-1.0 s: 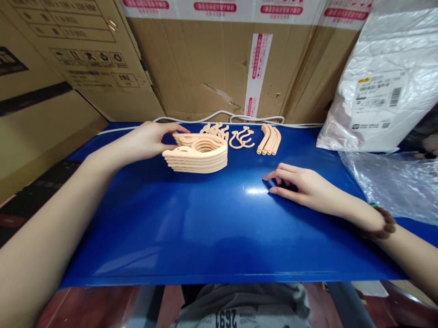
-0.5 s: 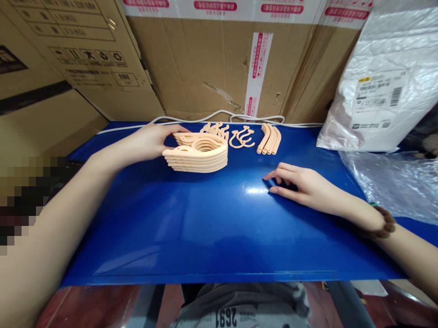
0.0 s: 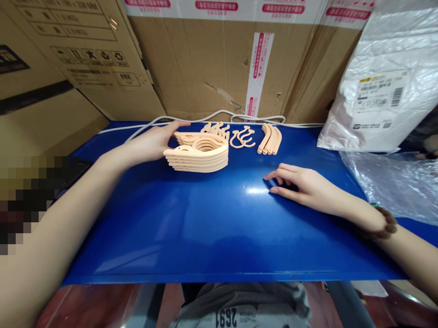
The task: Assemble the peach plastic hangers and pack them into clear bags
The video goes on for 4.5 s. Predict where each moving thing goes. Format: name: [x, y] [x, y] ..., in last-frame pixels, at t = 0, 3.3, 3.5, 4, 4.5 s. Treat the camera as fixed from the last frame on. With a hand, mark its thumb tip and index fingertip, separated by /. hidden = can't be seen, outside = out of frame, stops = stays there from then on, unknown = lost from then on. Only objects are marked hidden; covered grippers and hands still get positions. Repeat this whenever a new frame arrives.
left hand: [184, 151]/[189, 125] [158, 162]/[159, 148] [158, 117]/[159, 100] [250, 208]/[259, 178] unknown
right hand: [273, 190]/[266, 181] [273, 190]/[265, 181] [273, 189]/[265, 181] [276, 179]/[272, 158] [273, 175]/[271, 159]

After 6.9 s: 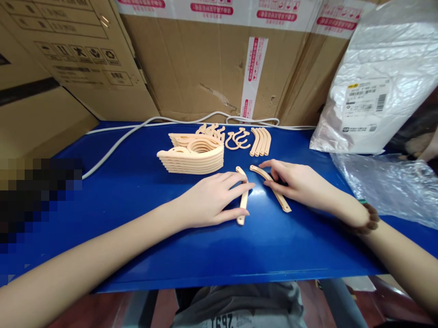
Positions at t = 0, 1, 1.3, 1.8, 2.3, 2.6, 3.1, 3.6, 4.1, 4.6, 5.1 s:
peach plastic hanger arm: [244, 194] [232, 210] [249, 203] [239, 191] [237, 193] [236, 193] [234, 192] [234, 190] [231, 188] stops
peach plastic hanger arm: [273, 186] [277, 199] stops
peach plastic hanger hook: [230, 141] [230, 141] [230, 141] [232, 142] [268, 151] [277, 159] [261, 150] [263, 153] [267, 155] [265, 158] [261, 161]
left hand: [248, 211]/[254, 187] [251, 185]/[245, 186] [258, 179]/[254, 181] [249, 191]/[251, 182] [241, 194]/[250, 185] [242, 194]/[251, 186] [245, 191]/[248, 186] [246, 190]/[247, 187] [245, 186]/[244, 181] [245, 188]/[246, 180] [246, 191]/[252, 181]
right hand: [266, 182]/[261, 172] [253, 153]/[254, 153] [237, 131]/[237, 134] [233, 132]/[231, 135] [264, 159]/[265, 162] [271, 171]/[274, 174] [256, 163]/[259, 167] [257, 166]/[260, 170] [260, 165]/[261, 151] [260, 169]/[259, 150] [261, 175]/[252, 149]

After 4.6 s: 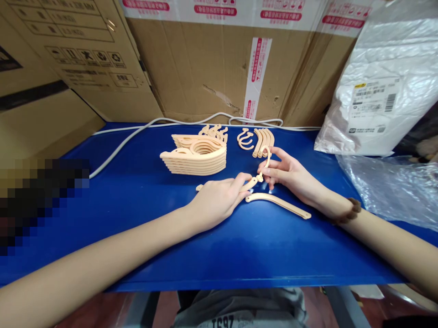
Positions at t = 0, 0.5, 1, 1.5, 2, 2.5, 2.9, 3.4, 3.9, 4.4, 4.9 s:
left hand: [247, 190]/[249, 182] [248, 193]/[254, 183] [249, 195]/[254, 183] [247, 195]/[252, 187] [246, 195]/[249, 188] [247, 195]/[246, 189] [250, 195]/[245, 190] [248, 194]/[243, 187] [249, 192]/[241, 185] [248, 190]/[241, 185] [256, 197]/[245, 191]

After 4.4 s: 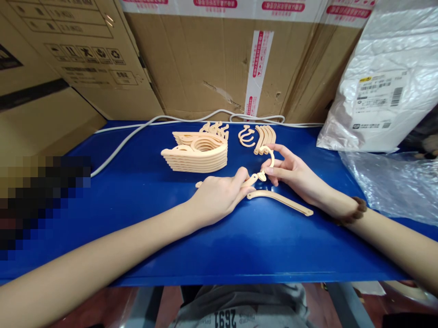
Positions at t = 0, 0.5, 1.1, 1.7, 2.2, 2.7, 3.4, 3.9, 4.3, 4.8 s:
left hand: [250, 187]/[243, 182] [258, 194]/[247, 189] [256, 192]/[244, 189] [256, 191]/[249, 189] [255, 193]/[251, 188] [256, 193]/[248, 190] [256, 192]/[246, 192] [256, 192]/[247, 190] [254, 192]/[247, 190] [252, 191]/[244, 190]

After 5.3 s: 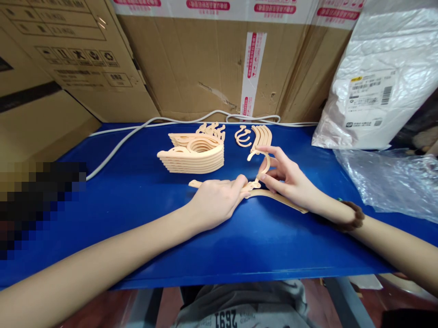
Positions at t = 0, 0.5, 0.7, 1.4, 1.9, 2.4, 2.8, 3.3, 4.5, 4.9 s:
peach plastic hanger arm: [224, 193] [224, 193] [223, 193] [224, 197] [223, 197] [222, 199] [222, 198] [222, 201] [221, 204] [221, 204]
peach plastic hanger arm: [276, 197] [276, 197] [276, 197] [276, 187] [275, 181] [276, 180] [277, 184] [278, 185] stops
peach plastic hanger hook: [265, 163] [264, 163] [264, 162] [248, 160] [246, 160] [245, 162] [246, 163] [249, 165] stops
left hand: [247, 191]/[240, 188] [247, 190]/[239, 188] [248, 189]/[241, 186] [246, 181]/[248, 181] [246, 182]/[247, 181] [247, 183]/[246, 186] [246, 178]/[245, 188] [249, 178]/[248, 191] [250, 187]/[249, 188] [250, 189]/[250, 189]
right hand: [258, 176]/[255, 152] [257, 175]/[254, 151] [257, 175]/[254, 150] [265, 187]/[261, 187] [258, 181]/[259, 181] [257, 178]/[260, 182] [251, 186]/[264, 189] [250, 191]/[258, 190] [251, 195]/[257, 194] [250, 195]/[261, 197]

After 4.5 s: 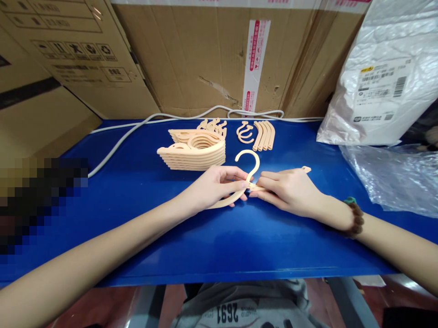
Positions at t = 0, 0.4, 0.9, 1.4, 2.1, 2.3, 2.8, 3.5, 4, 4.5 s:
peach plastic hanger arm: [223, 202] [223, 202] [224, 203] [220, 200] [218, 196] [218, 196] [216, 197] [216, 197] [219, 197] [238, 198]
peach plastic hanger arm: [281, 185] [282, 186] [282, 187] [281, 188] [275, 190] [274, 189] [274, 180] [268, 172] [266, 171] [264, 163]
peach plastic hanger hook: [252, 163] [253, 163] [256, 165] [258, 166] [260, 171] [260, 173] [263, 172] [260, 169] stops
left hand: [253, 185]/[252, 185] [253, 187]/[253, 186] [253, 188]/[257, 186] [250, 191]/[256, 188] [250, 202]/[246, 196] [256, 202]/[245, 193] [254, 200]/[244, 193] [251, 198]/[242, 190] [253, 201]/[247, 193] [256, 205]/[252, 193]
right hand: [254, 193]/[260, 192] [253, 193]/[264, 194] [252, 195]/[262, 197] [253, 196]/[264, 198] [258, 186]/[269, 183] [258, 181]/[269, 181] [261, 171]/[273, 173] [262, 176]/[260, 173] [261, 180]/[263, 179] [270, 177]/[265, 178]

